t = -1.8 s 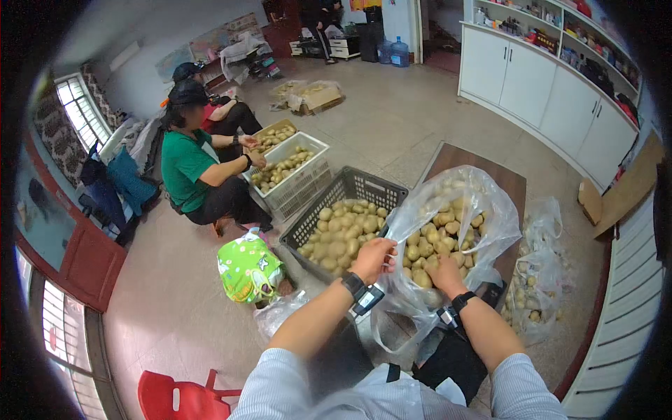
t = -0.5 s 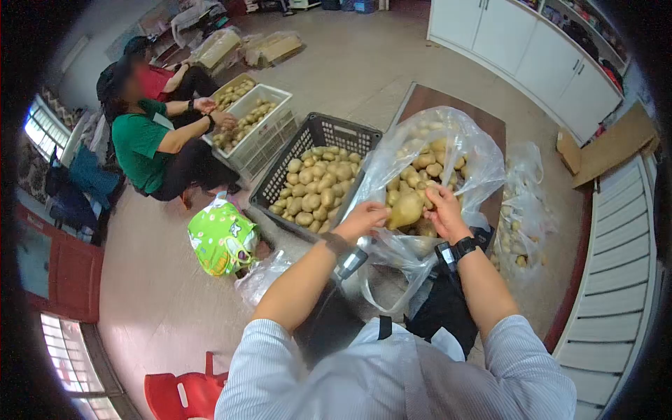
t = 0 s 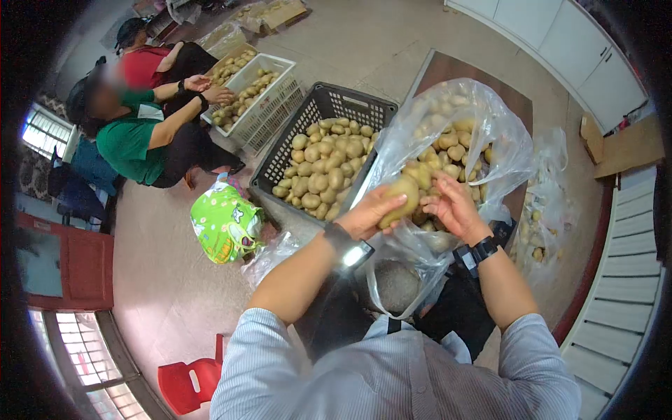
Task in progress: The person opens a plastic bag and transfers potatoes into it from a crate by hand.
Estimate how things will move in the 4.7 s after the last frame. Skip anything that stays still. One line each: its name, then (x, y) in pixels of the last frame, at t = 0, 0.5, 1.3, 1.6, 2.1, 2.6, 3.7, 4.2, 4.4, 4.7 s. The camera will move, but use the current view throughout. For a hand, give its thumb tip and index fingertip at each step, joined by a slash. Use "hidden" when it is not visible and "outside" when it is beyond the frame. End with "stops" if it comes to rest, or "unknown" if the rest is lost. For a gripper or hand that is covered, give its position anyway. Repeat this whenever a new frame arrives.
large yellow potato: (400, 198) (349, 172) (344, 143) (349, 129) stops
left hand: (403, 194)/(407, 193) (360, 168)/(358, 178) (338, 156)/(335, 152) (329, 162)/(329, 159) (350, 165)/(353, 163) (351, 171)/(356, 174) (420, 239)/(423, 221) (423, 247)/(423, 233) (418, 243)/(419, 236) (416, 241)/(417, 234)
right hand: (440, 182)/(431, 173) (448, 197)/(440, 194) (428, 214)/(427, 213) (425, 216)/(426, 210) (429, 224)/(429, 217) (430, 233)/(435, 224) (435, 234)/(433, 223) (431, 237)/(430, 229) (430, 233)/(431, 229) (422, 234)/(428, 216)

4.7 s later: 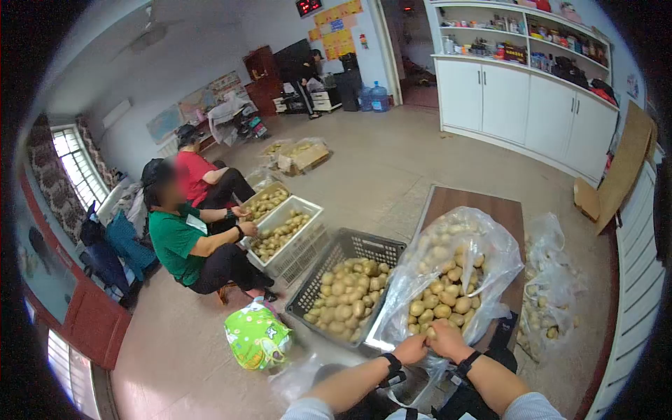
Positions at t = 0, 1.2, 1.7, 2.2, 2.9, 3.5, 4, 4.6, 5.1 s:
small yellow potato: (432, 333) (393, 307) (342, 306) hidden hidden hidden hidden hidden hidden
oval tan potato: hidden hidden hidden (441, 312) (439, 326) (435, 321) (434, 322) (431, 322) (424, 327)
left hand: (424, 347)/(426, 343) (389, 299)/(393, 297) (335, 298)/(339, 298) (329, 302)/(330, 300) (326, 302)/(331, 302) (328, 304)/(331, 302) (327, 305)/(329, 302) (353, 297)/(356, 297) (415, 315)/(417, 318)
right hand: (428, 340)/(432, 326) (438, 331)/(442, 320) (445, 335)/(448, 324) (441, 335)/(442, 320) (438, 323)/(438, 314) (436, 320)/(433, 313) (433, 325)/(433, 314) (436, 313)/(428, 322) (431, 319)/(425, 327)

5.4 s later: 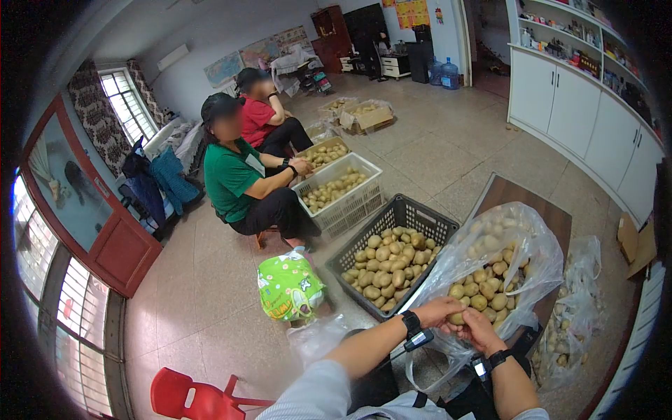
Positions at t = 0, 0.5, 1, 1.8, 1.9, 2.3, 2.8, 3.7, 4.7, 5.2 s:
oval tan potato: (457, 316) (439, 284) (388, 270) (376, 271) (376, 270) (372, 272) hidden hidden hidden hidden
left hand: (464, 303)/(464, 309) (436, 273)/(441, 275) (381, 262)/(389, 262) (371, 267)/(375, 265) (372, 268)/(375, 265) (375, 273)/(369, 270) (370, 267)/(373, 267) (385, 267)/(387, 267) (402, 268)/(403, 266) (419, 272)/(422, 272)
right hand: (465, 312)/(458, 315) (473, 317)/(476, 315) (482, 327)/(485, 320) (477, 334)/(479, 328) (477, 335)/(479, 329) (475, 335)/(476, 332) (475, 336)/(475, 334) (463, 333)/(471, 325) (467, 326)/(475, 317) (468, 316)/(478, 304)

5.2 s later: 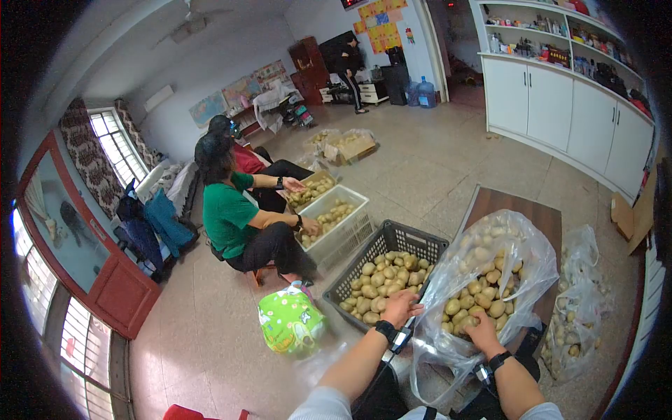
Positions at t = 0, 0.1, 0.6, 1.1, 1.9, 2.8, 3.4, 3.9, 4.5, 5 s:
oblong tan potato: (468, 323) (465, 324) (459, 322) (438, 318) (384, 299) hidden hidden hidden hidden hidden
small tan potato: hidden hidden hidden hidden hidden hidden (459, 333) (464, 326) (455, 322) (445, 320)
left hand: (412, 293)/(415, 292) (418, 293)/(421, 294) (416, 293)/(419, 296) (439, 305)/(445, 313) (378, 290)/(385, 293) (366, 294)/(371, 294) (365, 295)/(367, 297) (383, 294)/(384, 292) (456, 316)/(456, 317) (450, 310)/(452, 315)
right hand: (466, 327)/(475, 314) (466, 328)/(473, 315) (462, 324)/(463, 314) (442, 319)/(442, 309) (465, 338)/(466, 323) (461, 340)/(463, 327) (461, 338)/(460, 327) (463, 332)/(466, 320) (463, 319)/(458, 314) (468, 330)/(471, 330)

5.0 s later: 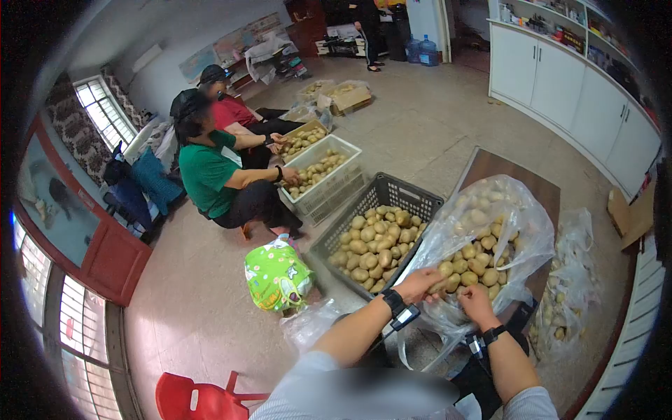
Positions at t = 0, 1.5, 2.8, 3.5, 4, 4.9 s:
small yellow potato: hidden (461, 292) (434, 291) (408, 267) hidden hidden
left hand: (444, 274)/(445, 279) (369, 257)/(362, 259) (426, 270)/(427, 275) (407, 256)/(410, 260) (386, 254)/(387, 255) (382, 265)/(372, 264)
right hand: (460, 297)/(463, 297) (464, 298)/(463, 295) (439, 289)/(434, 292) (450, 289)/(452, 270) (447, 284)/(445, 265) (449, 296)/(445, 286)

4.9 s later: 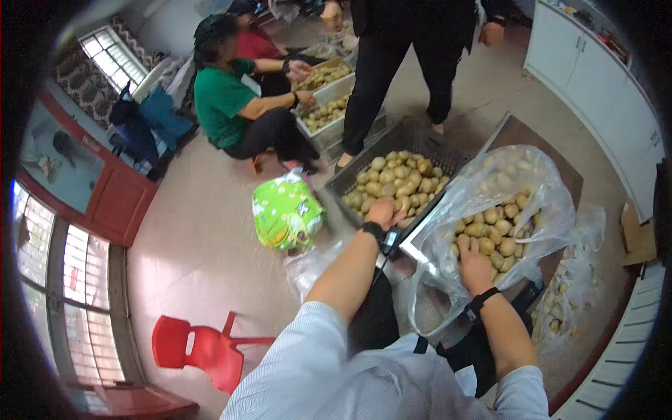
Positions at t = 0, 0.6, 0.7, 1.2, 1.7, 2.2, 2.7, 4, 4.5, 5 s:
small pale potato: hidden hidden hidden (466, 254) (451, 236) (412, 202) hidden hidden hidden hidden
left hand: (402, 212)/(392, 210) (392, 210)/(387, 205) (392, 208)/(383, 207) (405, 202)/(404, 201) (454, 223)/(455, 231) (418, 200)/(419, 202) (390, 200)/(391, 201) (453, 274)/(461, 262) (453, 271)/(455, 262) (454, 267)/(454, 260)
right hand: (467, 258)/(464, 246) (460, 260)/(452, 253) (460, 261)/(454, 253) (466, 259)/(468, 246) (450, 241)/(455, 227) (474, 254)/(474, 248) (460, 267)/(459, 263) (460, 273)/(460, 273) stops

